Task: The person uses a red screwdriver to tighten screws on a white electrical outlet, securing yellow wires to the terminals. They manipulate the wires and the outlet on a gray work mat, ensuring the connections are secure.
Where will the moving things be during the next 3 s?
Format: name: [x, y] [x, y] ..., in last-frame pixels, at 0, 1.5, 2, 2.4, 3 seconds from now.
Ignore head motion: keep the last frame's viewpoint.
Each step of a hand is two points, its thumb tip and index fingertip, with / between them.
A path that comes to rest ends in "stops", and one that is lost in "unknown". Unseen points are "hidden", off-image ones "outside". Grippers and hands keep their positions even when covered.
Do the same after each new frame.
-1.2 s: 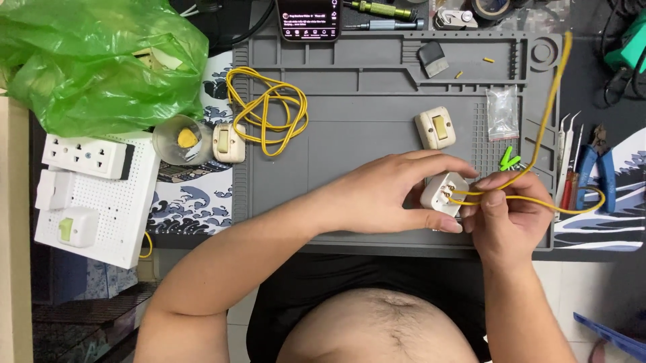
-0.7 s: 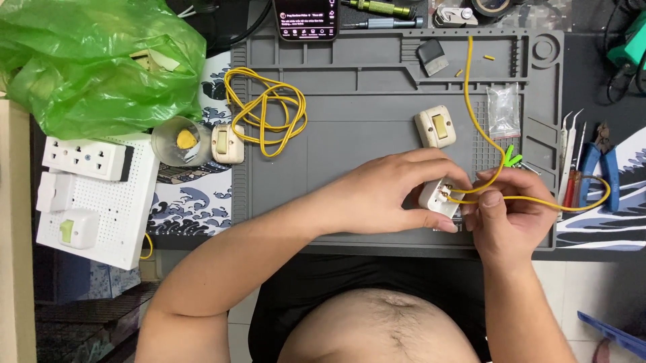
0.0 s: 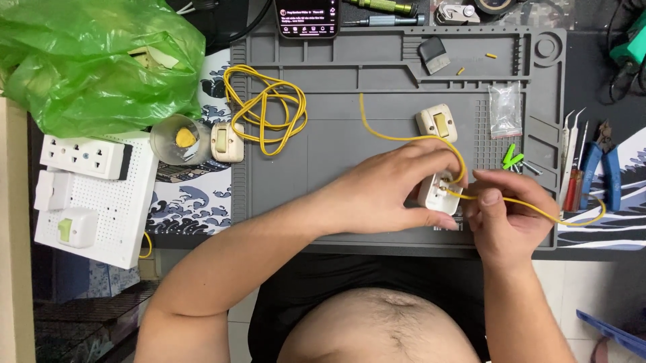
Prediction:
white electrical outlet: [441, 194] [448, 179] [441, 184] [446, 192] [409, 218]
short yellow wire: [419, 138] [396, 142] [402, 124] [399, 128] [354, 198]
short yellow wire: [547, 216] [568, 231] [562, 229] [561, 211] [473, 173]
left hand: [451, 228]/[456, 186] [461, 175]/[469, 157] [454, 166]/[460, 156] [457, 168]/[454, 171] [411, 202]/[411, 195]
right hand: [487, 191]/[478, 174] [474, 192]/[475, 189] [468, 192]/[470, 189] [473, 186]/[474, 182] [429, 197]/[438, 191]

